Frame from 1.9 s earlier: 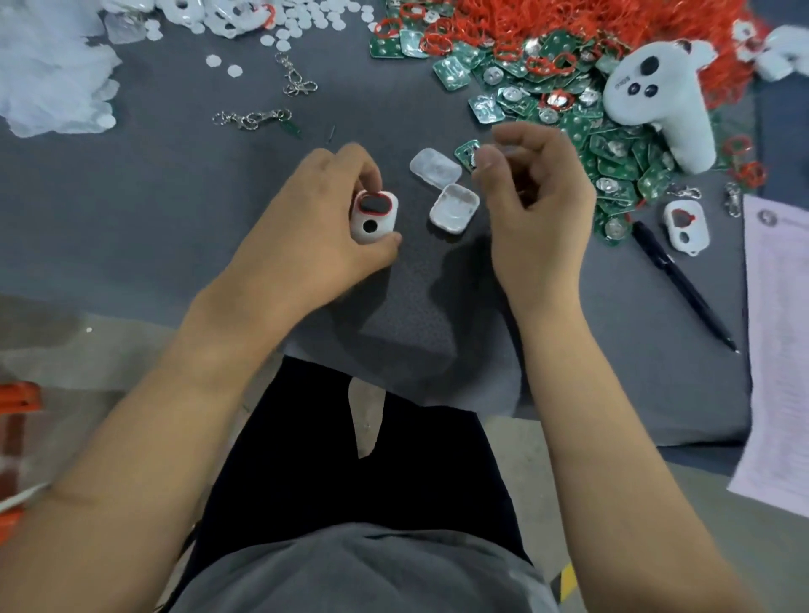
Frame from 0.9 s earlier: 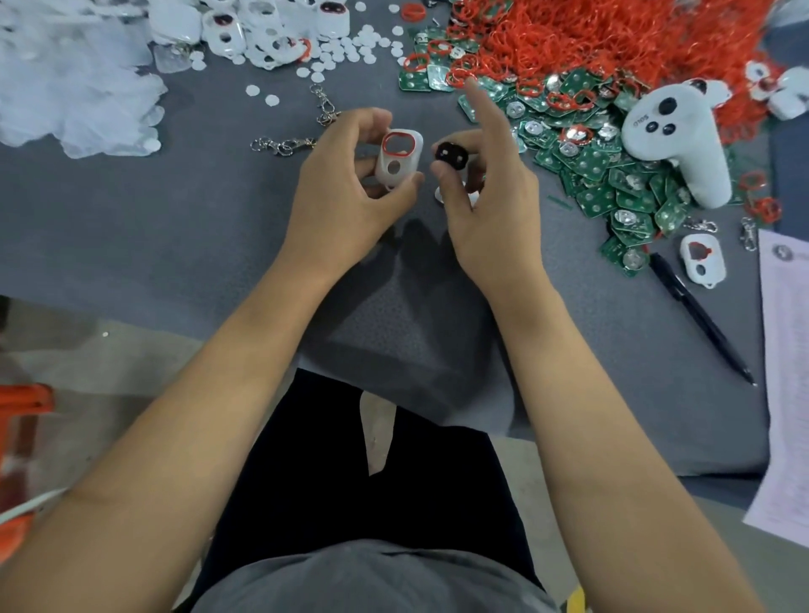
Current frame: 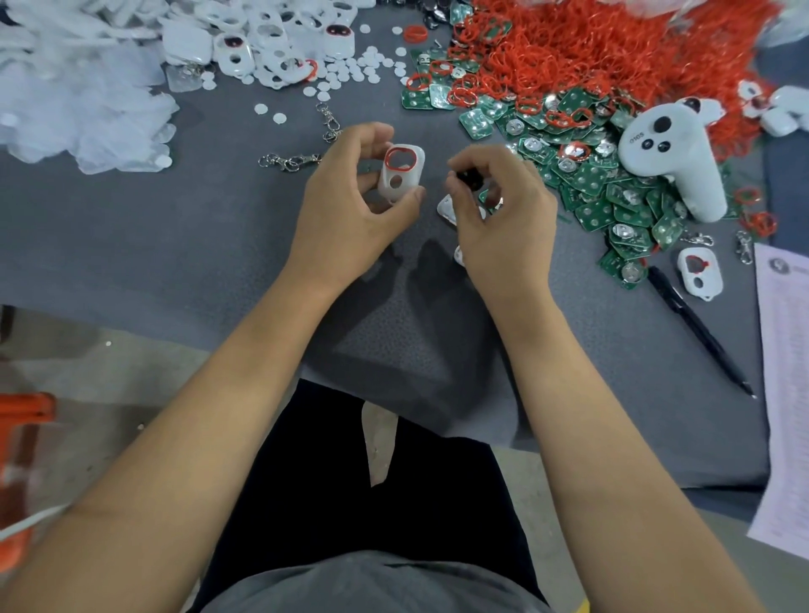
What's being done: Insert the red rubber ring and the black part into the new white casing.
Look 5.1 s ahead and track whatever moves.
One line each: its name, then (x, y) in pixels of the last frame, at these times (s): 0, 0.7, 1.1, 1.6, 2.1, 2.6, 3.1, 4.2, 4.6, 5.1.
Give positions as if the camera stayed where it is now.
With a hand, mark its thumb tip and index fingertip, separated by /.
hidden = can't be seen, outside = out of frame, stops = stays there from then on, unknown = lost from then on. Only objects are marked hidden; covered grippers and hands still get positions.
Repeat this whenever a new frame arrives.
white casing with red ring: (401, 171) (372, 160) (390, 154) (418, 175) (420, 178) (420, 175) (412, 175) (418, 183) stops
black oval insert: (469, 178) (443, 173) (390, 167) (417, 162) (418, 166) (420, 166) (414, 165) (452, 162) (432, 172) (424, 174)
left hand: (416, 189)/(387, 133) (345, 137)/(382, 141) (370, 140)/(402, 129) (403, 174)/(419, 157) (404, 174)/(414, 157) (404, 175)/(411, 162) (395, 172)/(409, 160) (404, 169)/(412, 171) (404, 178)/(414, 166) (409, 187)/(421, 167)
right hand: (458, 184)/(454, 168) (453, 178)/(437, 150) (407, 174)/(408, 158) (440, 168)/(443, 176) (440, 168)/(435, 161) (433, 176)/(439, 160) (429, 181)/(428, 155) (464, 174)/(468, 161) (444, 178)/(445, 168) (445, 175)/(439, 168)

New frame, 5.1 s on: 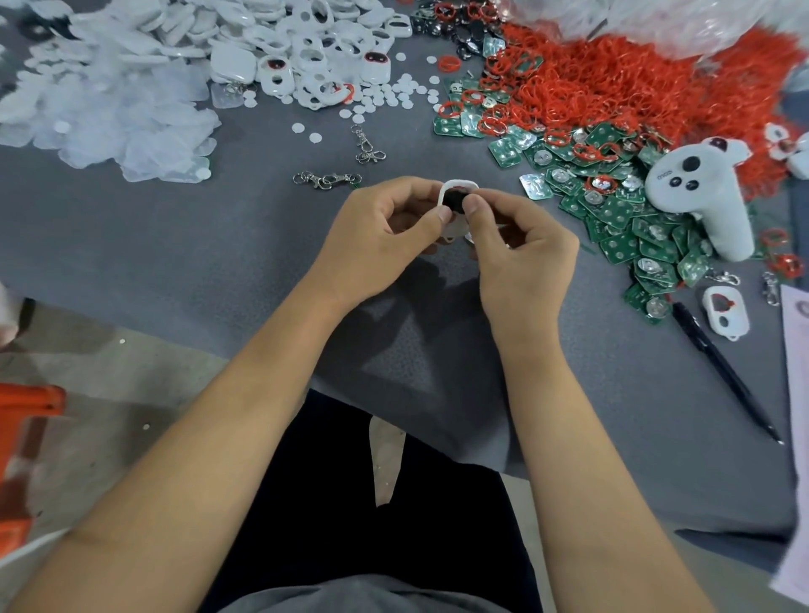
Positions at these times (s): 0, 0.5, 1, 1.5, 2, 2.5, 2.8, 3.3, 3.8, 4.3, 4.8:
white casing with red ring: (455, 209) (457, 211) (454, 201) (445, 202) (452, 212) (448, 223) (454, 219) (439, 210) (429, 220) (418, 193) (418, 196)
black oval insert: (456, 200) (459, 201) (452, 203) (446, 195) (451, 201) (448, 211) (452, 205) (438, 197) (430, 211) (415, 182) (414, 186)
left hand: (440, 211)/(453, 193) (441, 216)/(451, 197) (442, 210)/(451, 203) (428, 193)/(441, 192) (439, 209)/(444, 203) (435, 202)/(438, 211) (444, 209)/(447, 205) (428, 199)/(441, 188) (433, 209)/(444, 211) (396, 190)/(431, 165) (422, 201)/(431, 173)
right hand: (477, 203)/(471, 195) (478, 206)/(478, 201) (467, 207)/(468, 206) (456, 207)/(476, 187) (473, 203)/(464, 197) (463, 209)/(451, 209) (470, 205)/(460, 209) (572, 202)/(554, 198) (549, 244)/(551, 227) (546, 234)/(542, 229) (532, 247)/(522, 239)

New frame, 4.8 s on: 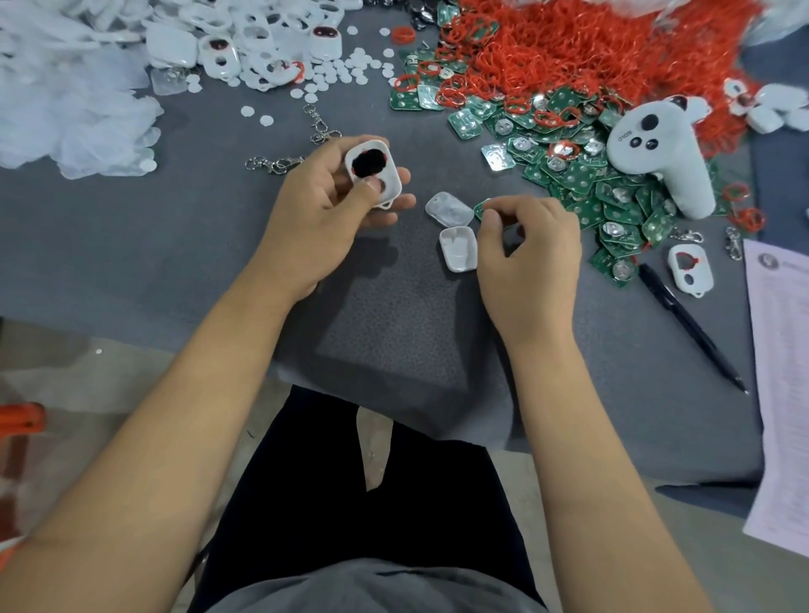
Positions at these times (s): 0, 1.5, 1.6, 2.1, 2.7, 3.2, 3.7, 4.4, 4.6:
white casing with red ring: (374, 173) (215, 134) (213, 134) (183, 209) (339, 211) (394, 121) (392, 131) (403, 143) (408, 147)
black oval insert: (369, 163) (201, 132) (200, 132) (256, 160) (334, 199) (381, 114) (379, 123) (388, 136) (395, 141)
small white disc button: (267, 120) hidden hidden hidden hidden (453, 131) (443, 144) (435, 151) (418, 146)
left hand: (378, 178)/(386, 148) (181, 136)/(191, 111) (187, 141)/(191, 110) (183, 128)/(179, 149) (362, 198)/(373, 163) (386, 117)/(378, 114) (383, 137)/(388, 124) (395, 143)/(396, 136) (400, 148)/(402, 140)
right hand: (495, 218)/(485, 211) (257, 106)/(263, 112) (256, 108)/(265, 118) (434, 226)/(445, 242) (419, 288)/(415, 292) (454, 142)/(446, 129) (442, 154)/(445, 133) (446, 164)/(440, 153) (453, 157)/(442, 139)

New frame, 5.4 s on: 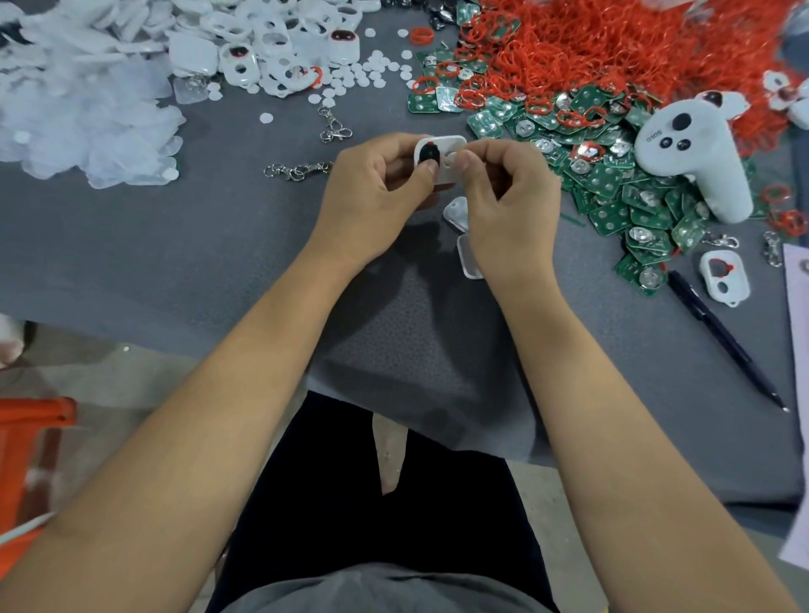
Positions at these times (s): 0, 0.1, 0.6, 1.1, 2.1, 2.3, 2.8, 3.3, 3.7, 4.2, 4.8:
left hand: (428, 166)/(441, 143) (430, 167)/(441, 145) (426, 167)/(433, 147) (428, 167)/(438, 145) (426, 168)/(441, 144) (436, 170)/(440, 150) (429, 167)/(428, 155) (422, 166)/(437, 146) (421, 163)/(435, 142) (424, 164)/(428, 149) (420, 161)/(434, 152)
right hand: (465, 154)/(460, 157) (466, 151)/(460, 156) (466, 146)/(460, 152) (464, 147)/(457, 152) (463, 148)/(457, 153) (461, 148)/(459, 151) (452, 157)/(458, 147) (458, 154)/(451, 154) (457, 148)/(451, 153) (451, 156)/(447, 159) (450, 161)/(452, 148)

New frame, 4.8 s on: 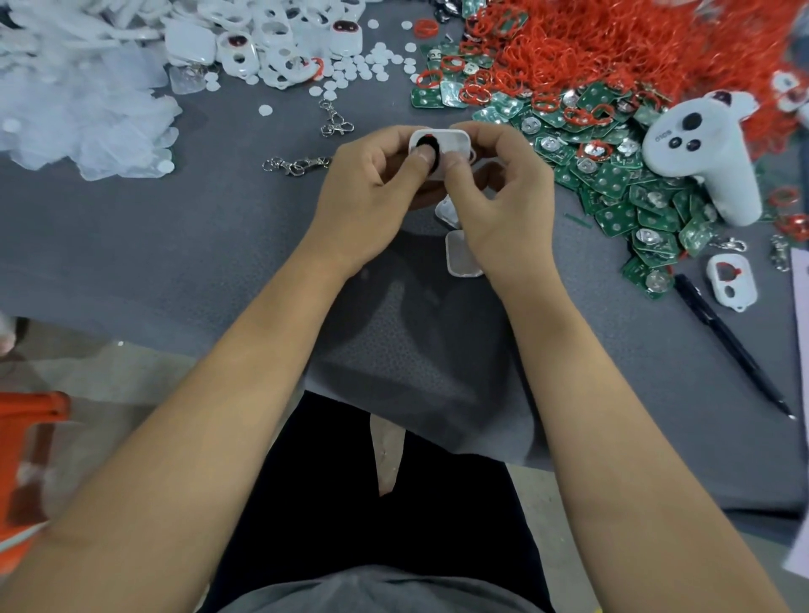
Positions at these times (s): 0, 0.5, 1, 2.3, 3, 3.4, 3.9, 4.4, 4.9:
white casing with red ring: (441, 150) (446, 157) (451, 164) (431, 150) (430, 148) (435, 152) (440, 157) (446, 165) (450, 167)
black oval insert: (429, 150) (433, 157) (440, 168) (420, 155) (419, 154) (423, 157) (426, 161) (434, 169) (437, 171)
small white disc button: hidden hidden hidden (441, 146) (439, 145) (444, 150) (450, 154) (455, 164) (460, 165)
translucent plastic cover: (446, 211) (446, 211) (446, 211) (464, 211) (495, 161) (491, 163) (546, 172) (546, 169) (534, 159)
left hand: (424, 157)/(439, 148) (423, 149)/(432, 149) (428, 162)/(442, 159) (404, 145)/(434, 136) (408, 143)/(432, 133) (409, 146)/(441, 135) (399, 155)/(444, 142) (417, 178)/(448, 148) (428, 180)/(454, 148)
right hand: (455, 158)/(457, 145) (461, 161)/(449, 163) (472, 157)/(462, 158) (445, 203)/(467, 202) (507, 159)/(495, 156) (505, 158)/(500, 158) (549, 159)/(520, 164) (564, 150)/(505, 136) (530, 155)/(547, 132)

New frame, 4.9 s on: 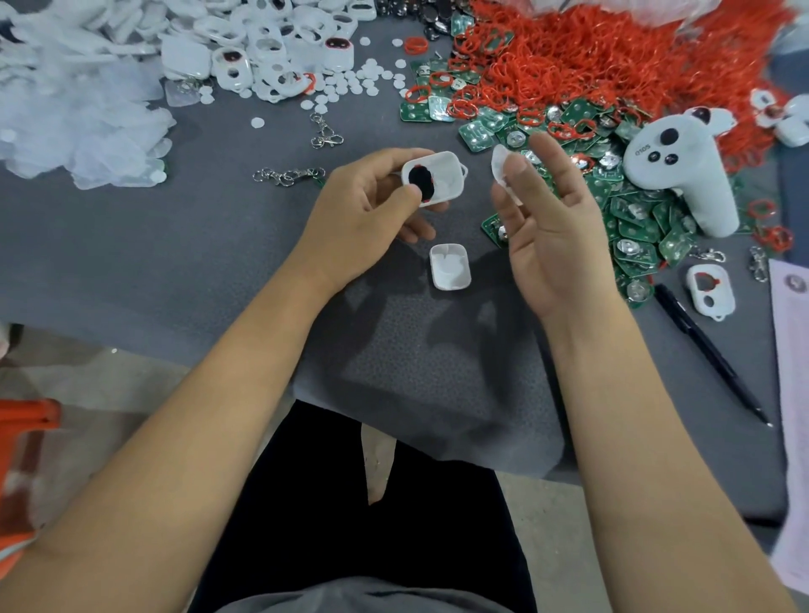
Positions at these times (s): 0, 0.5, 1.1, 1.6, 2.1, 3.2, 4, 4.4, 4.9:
white casing with red ring: (434, 178) (433, 178) (441, 194) (442, 192) (444, 190) (450, 192) (447, 184) (444, 182) (442, 178)
black oval insert: (421, 182) (421, 182) (430, 193) (429, 193) (432, 192) (438, 194) (436, 187) (432, 183) (430, 179)
translucent plastic cover: (507, 172) (491, 166) (458, 192) (460, 187) (479, 168) (468, 188) (499, 181) (499, 176) (495, 169)
left hand: (413, 191)/(438, 161) (417, 190)/(438, 159) (422, 208)/(446, 177) (422, 210)/(446, 176) (423, 208)/(448, 175) (444, 221)/(446, 175) (434, 212)/(444, 164) (430, 210)/(439, 160) (428, 206)/(437, 157)
right hand: (511, 167)/(528, 146) (499, 170)/(506, 156) (473, 182)/(474, 178) (474, 179)/(480, 180) (500, 167)/(499, 168) (497, 172)/(490, 173) (525, 162)/(516, 168) (521, 168)/(515, 162) (503, 169)/(501, 169)

